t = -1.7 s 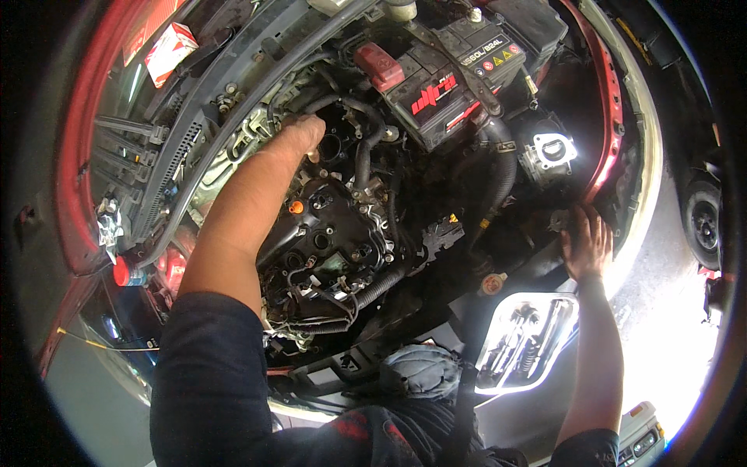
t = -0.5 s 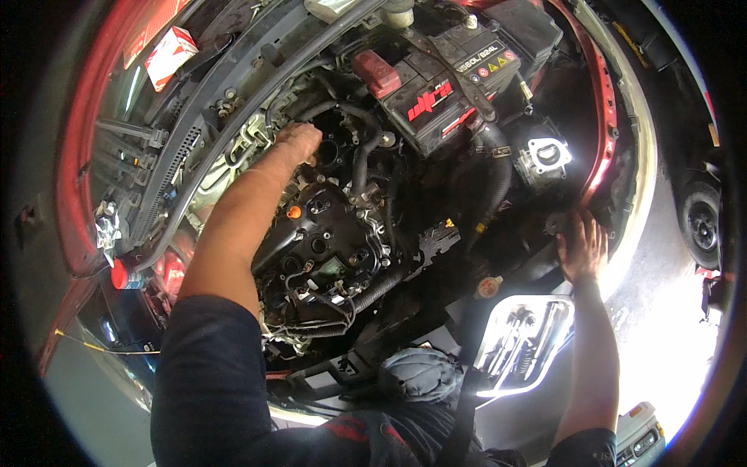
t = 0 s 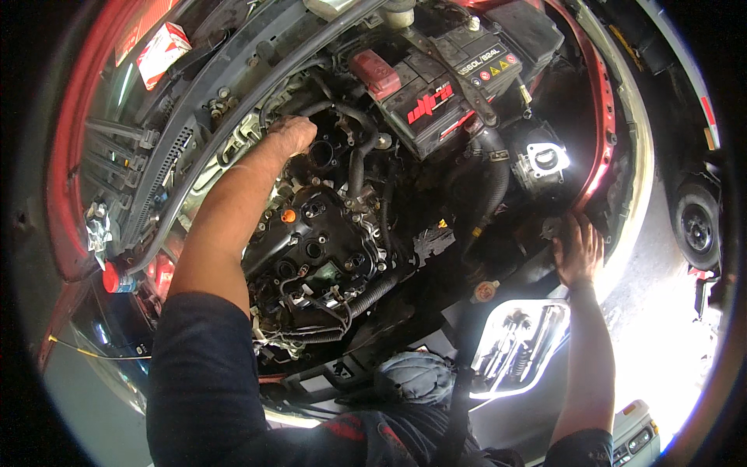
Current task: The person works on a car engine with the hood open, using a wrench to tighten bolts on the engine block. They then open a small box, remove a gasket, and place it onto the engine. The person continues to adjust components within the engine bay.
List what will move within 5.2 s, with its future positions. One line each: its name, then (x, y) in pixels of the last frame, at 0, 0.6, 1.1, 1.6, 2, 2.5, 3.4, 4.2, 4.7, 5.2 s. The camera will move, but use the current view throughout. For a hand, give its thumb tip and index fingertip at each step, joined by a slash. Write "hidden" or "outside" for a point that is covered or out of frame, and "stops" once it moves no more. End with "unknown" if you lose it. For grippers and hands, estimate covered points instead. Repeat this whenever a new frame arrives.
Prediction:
silver metal throttle body: (540, 166) (540, 166) (540, 166) (540, 166) (540, 166) (540, 166) (540, 166) (540, 166) (545, 168) (559, 180)
left hand: (301, 153)/(299, 142) (308, 140)/(309, 140) (320, 146)/(313, 138) (330, 151)/(311, 132) (327, 163)/(310, 136) (320, 139)/(316, 120) (332, 412)/(330, 402) (295, 208)/(285, 198) (286, 208)/(283, 200) (289, 209)/(283, 202)
right hand: (560, 238)/(574, 212) (557, 241)/(573, 214) (558, 239)/(573, 213) (557, 239)/(572, 212) (556, 238)/(571, 212) (548, 235)/(565, 209) (551, 224)/(568, 201) (571, 208)/(588, 187) (534, 151)/(544, 131) (576, 175)/(597, 165)

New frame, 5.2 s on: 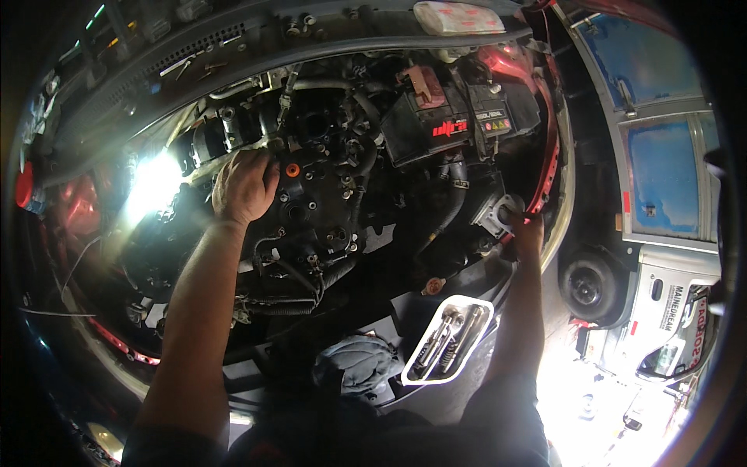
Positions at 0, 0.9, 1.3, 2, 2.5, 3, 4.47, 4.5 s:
silver metal throttle body: (498, 215) (283, 180) (279, 183) (369, 179) hidden hidden hidden hidden
left hand: (274, 165)/(267, 156) (279, 193)/(262, 152) (279, 172)/(262, 142) (280, 173)/(267, 150) stops
right hand: (508, 216)/(525, 213) (302, 215)/(287, 168) (286, 232)/(284, 177) (450, 166)/(396, 150) unknown

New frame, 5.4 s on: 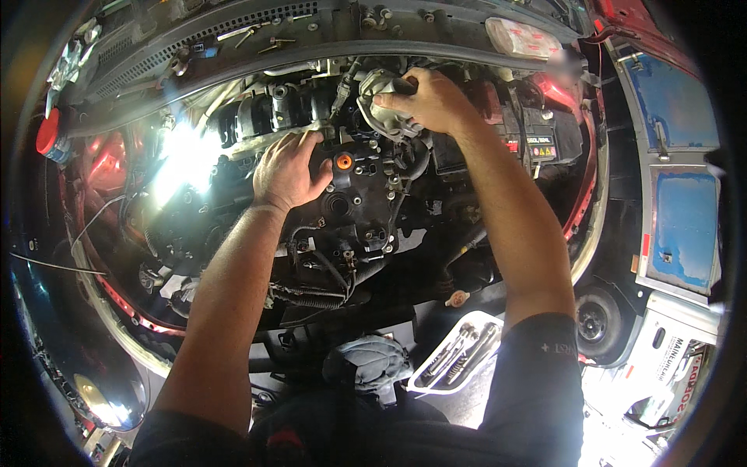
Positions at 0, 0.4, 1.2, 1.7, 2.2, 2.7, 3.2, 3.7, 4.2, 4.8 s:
silver metal throttle body: (386, 103) (375, 109) (367, 107) (368, 96) (374, 96) (375, 96) (371, 111) (375, 111) stops
left hand: (326, 162)/(317, 137) (327, 161)/(319, 138) (328, 161)/(319, 137) (312, 161)/(312, 136) (310, 160)/(311, 136) (308, 160)/(309, 135) (313, 163)/(312, 139) (331, 162)/(323, 138) stops
right hand: (374, 102)/(404, 84) (362, 115)/(390, 92) (345, 121)/(374, 96) (337, 103)/(347, 87) (346, 111)/(352, 94) (347, 113)/(357, 94) (356, 119)/(373, 95) (361, 98)/(373, 75) (369, 98)/(384, 80) (370, 92)/(383, 80)

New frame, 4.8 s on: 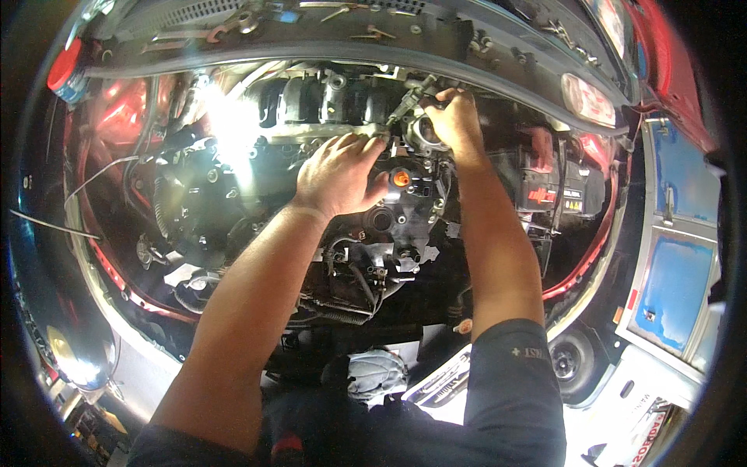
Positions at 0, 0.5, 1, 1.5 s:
left hand: (382, 177)/(379, 145) (366, 170)/(370, 142) (367, 172)/(367, 140) (380, 172)/(379, 145)
right hand: (425, 105)/(440, 96) (410, 147)/(421, 104) (416, 141)/(428, 108) (419, 139)/(433, 109)

